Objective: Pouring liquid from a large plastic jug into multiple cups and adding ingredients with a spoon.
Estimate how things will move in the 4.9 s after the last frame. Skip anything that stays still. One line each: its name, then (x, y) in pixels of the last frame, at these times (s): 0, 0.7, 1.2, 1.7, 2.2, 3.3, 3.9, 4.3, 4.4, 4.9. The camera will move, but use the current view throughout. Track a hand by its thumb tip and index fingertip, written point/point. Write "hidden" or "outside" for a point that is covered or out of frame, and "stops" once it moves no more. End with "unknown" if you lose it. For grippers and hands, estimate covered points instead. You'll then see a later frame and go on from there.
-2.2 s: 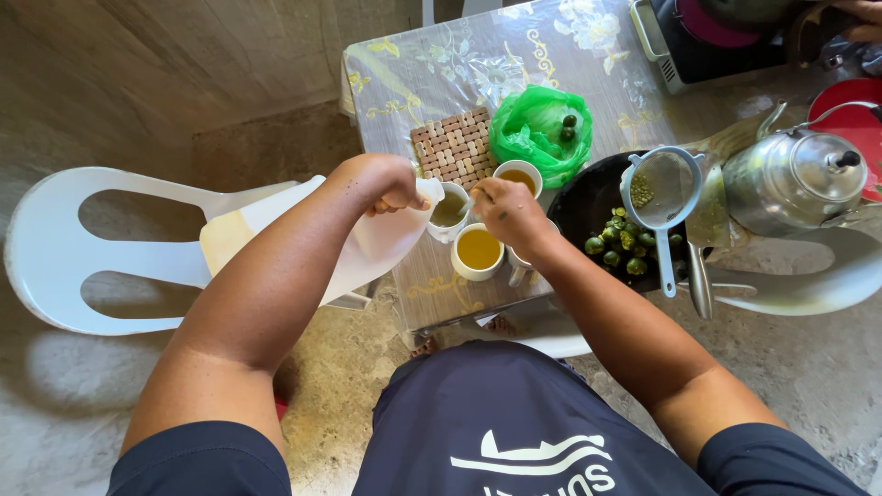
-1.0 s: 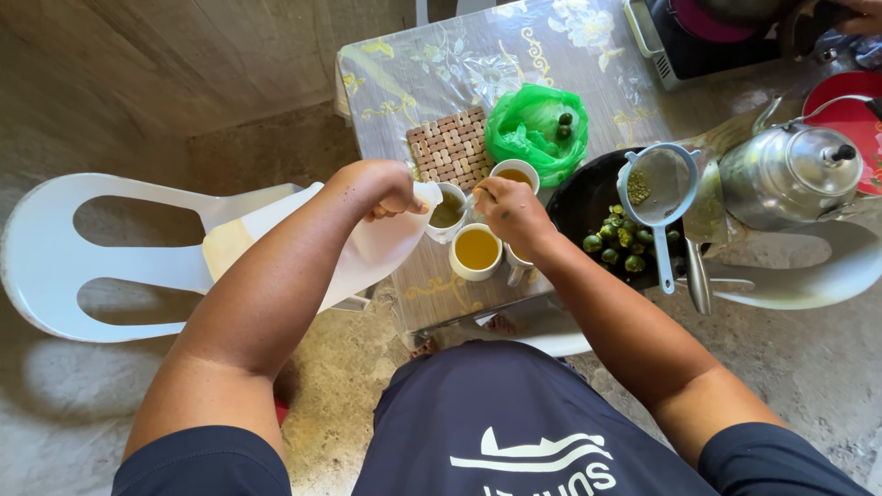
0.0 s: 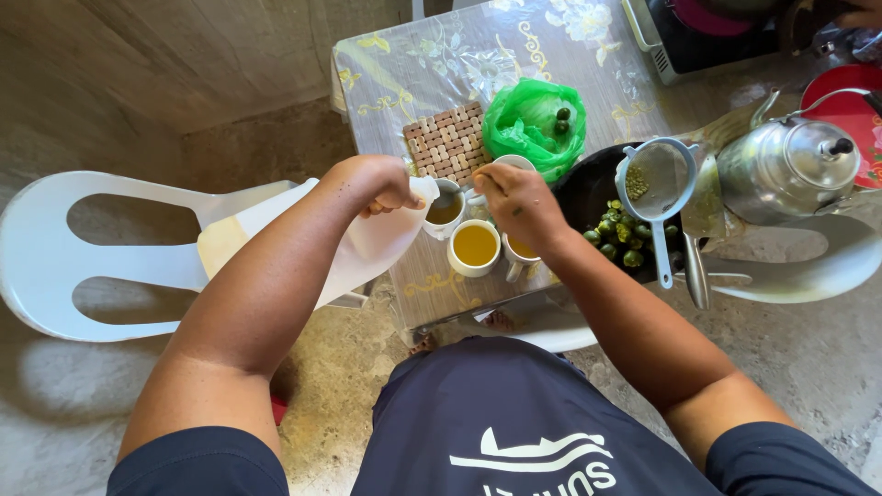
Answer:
large translucent plastic jug: (339, 244) (341, 246) (341, 246) (341, 247) (340, 248) (339, 253) (341, 270) (357, 280) stops
metal spoon: (462, 190) (462, 197) (470, 196) (478, 191) (490, 181) (469, 194) (474, 186) (514, 205) (519, 215) (517, 229)
left hand: (424, 208)/(386, 212) (425, 208)/(390, 212) (425, 209)/(386, 213) (425, 208)/(387, 212) (425, 208)/(384, 215) (424, 204)/(381, 212) (430, 217)/(392, 223) (445, 234)/(409, 240) (449, 239)/(411, 245) (455, 254)/(418, 251)
right hand: (478, 182)/(474, 182) (466, 188)/(468, 189) (487, 181)/(481, 183) (531, 178)/(521, 181) (551, 165)/(539, 167) (491, 176)/(486, 181) (502, 189)/(498, 183) (575, 193)/(562, 194) (577, 201)/(565, 202) (563, 211)/(552, 214)

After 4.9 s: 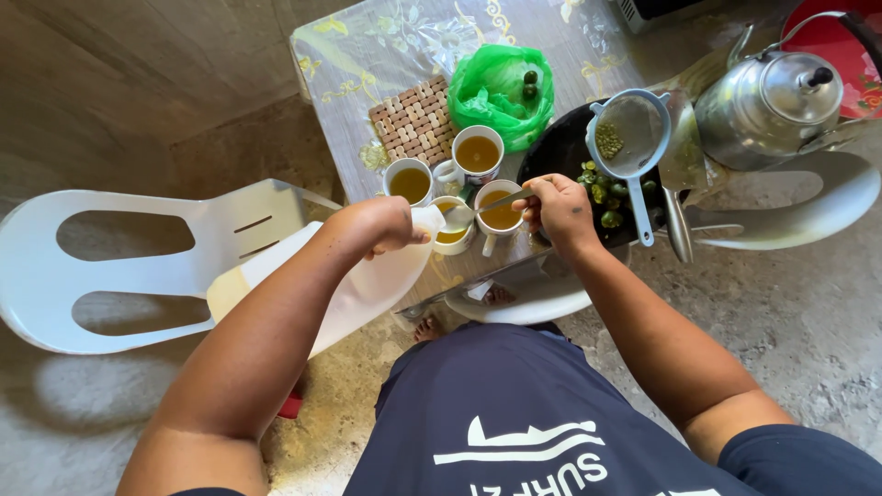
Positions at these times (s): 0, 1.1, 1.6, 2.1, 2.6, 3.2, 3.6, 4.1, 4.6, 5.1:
metal spoon: (491, 207) (487, 209) (488, 208) (484, 208) (482, 208) (482, 210) (470, 219) (465, 223) (467, 226) (474, 218)
right hand: (534, 182)/(524, 186) (530, 183)/(520, 190) (532, 184)/(520, 190) (526, 184)/(517, 190) (525, 184)/(516, 190) (524, 184)/(514, 192) (485, 202)/(482, 204) (473, 214)/(473, 214) (476, 214)/(476, 214) (481, 208)/(480, 206)

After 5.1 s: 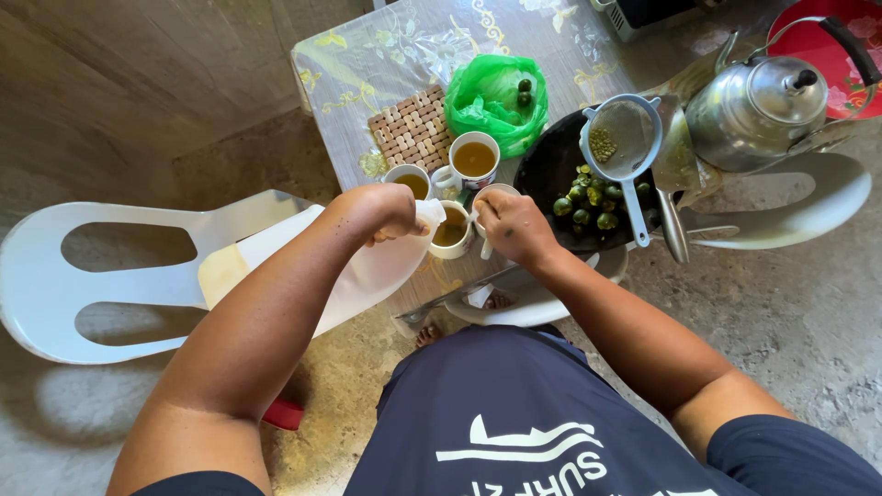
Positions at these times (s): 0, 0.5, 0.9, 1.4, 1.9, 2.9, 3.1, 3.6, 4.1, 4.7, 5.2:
metal spoon: (470, 218) (467, 205) (468, 206) (463, 213) (470, 214) (453, 207) (461, 212) (464, 216) (468, 217) (471, 209) (465, 221)

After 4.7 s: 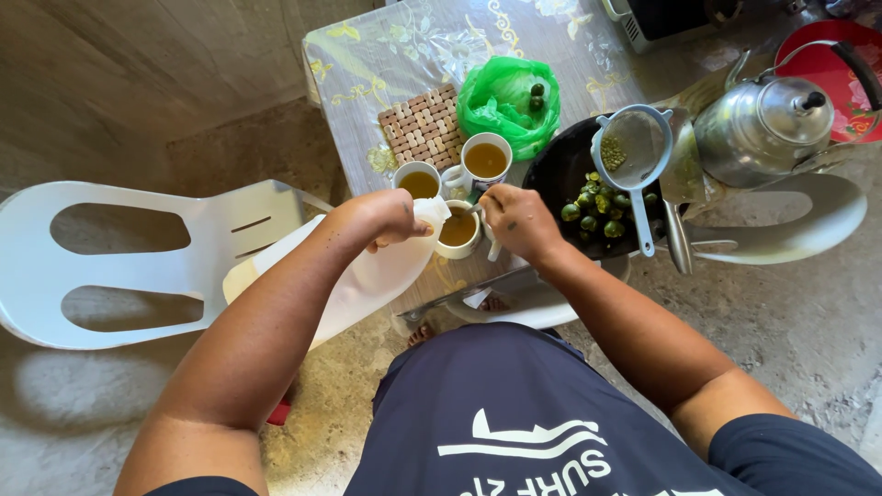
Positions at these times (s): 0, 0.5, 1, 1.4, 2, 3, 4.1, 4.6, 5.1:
large translucent plastic jug: (346, 276) (348, 276) (345, 277) (345, 276) (343, 282) (332, 294) (324, 295) (312, 143) (357, 46)
left hand: (432, 232)/(394, 237) (436, 231)/(397, 238) (432, 233)/(391, 239) (431, 232)/(391, 239) (428, 240)/(391, 245) (425, 240)/(388, 243) (398, 226)/(365, 239) (335, 22)/(319, 45) (333, 6)/outside
right hand: (484, 201)/(486, 204) (481, 206)/(483, 210) (486, 201)/(487, 203) (485, 202)/(486, 204) (503, 204)/(504, 183) (460, 261)/(435, 210) unknown

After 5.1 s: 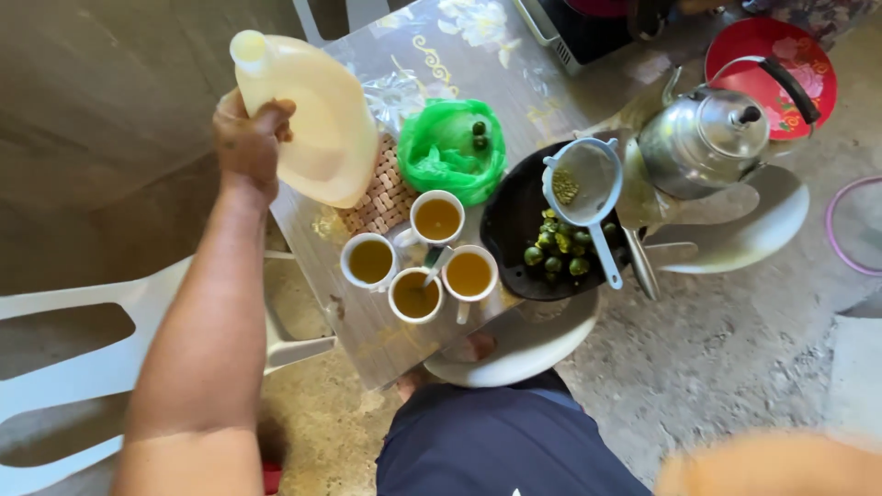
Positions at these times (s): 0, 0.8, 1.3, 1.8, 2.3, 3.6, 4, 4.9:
large translucent plastic jug: (314, 124) (373, 153) (373, 153) (373, 153) (373, 153) (405, 132) (407, 128) (416, 138)
white jug cap with clear plastic wrap: (393, 99) (393, 99) (393, 99) (422, 96) outside (347, 93) (350, 87) (367, 85)
left hand: (292, 108)/(287, 98) (313, 195)/(283, 176) unknown
right hand: (712, 344)/(629, 212) (553, 153)/(545, 122) (431, 73)/(439, 42) (421, 79)/(430, 52) outside (377, 91)/(305, 64) (383, 86)/(302, 35) (356, 78)/(359, 36)

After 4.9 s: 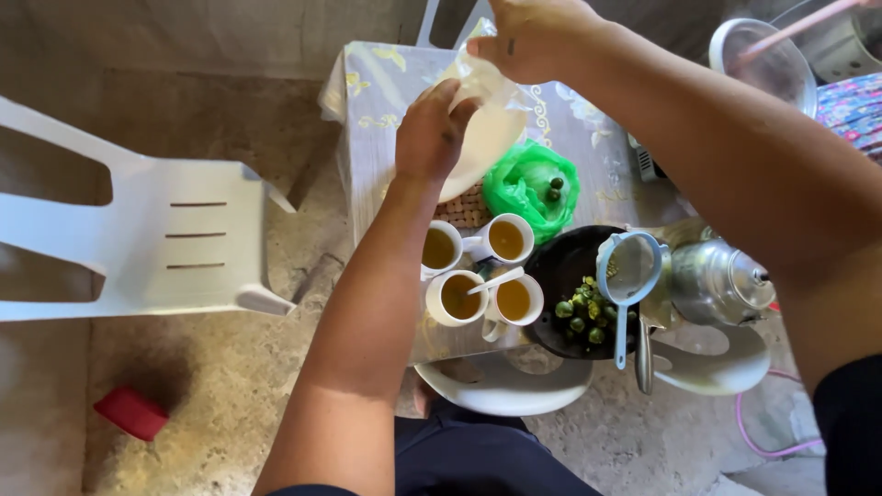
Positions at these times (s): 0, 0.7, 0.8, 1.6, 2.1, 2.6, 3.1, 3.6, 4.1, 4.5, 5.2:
large translucent plastic jug: (473, 135) (477, 125) (477, 126) (477, 134) (476, 124) (472, 123) (465, 133) (465, 126) (458, 131) (450, 108) (419, 115)
white jug cap with clear plastic wrap: (482, 58) (482, 42) (481, 43) (483, 54) (483, 36) (477, 51) (469, 58) (492, 51) (489, 56) (489, 30) (440, 37)
left hand: (476, 98)/(457, 79) (479, 93)/(459, 75) (478, 94)/(458, 76) (475, 95)/(456, 80) (472, 92)/(453, 77) (472, 94)/(453, 77) (463, 103)/(450, 92) (465, 65)/(458, 57) (460, 70)/(448, 46) (498, 60)/(486, 2) (437, 87)/(431, 72)
right hand: (472, 48)/(492, 11) (474, 43)/(488, 5) (475, 48)/outside (478, 62)/outside (474, 43)/outside (476, 48)/outside (470, 46)/(485, 69) (524, 64)/(548, 37) (524, 81)/(549, 56) (677, 228)/(704, 203) (672, 325)/(694, 310)

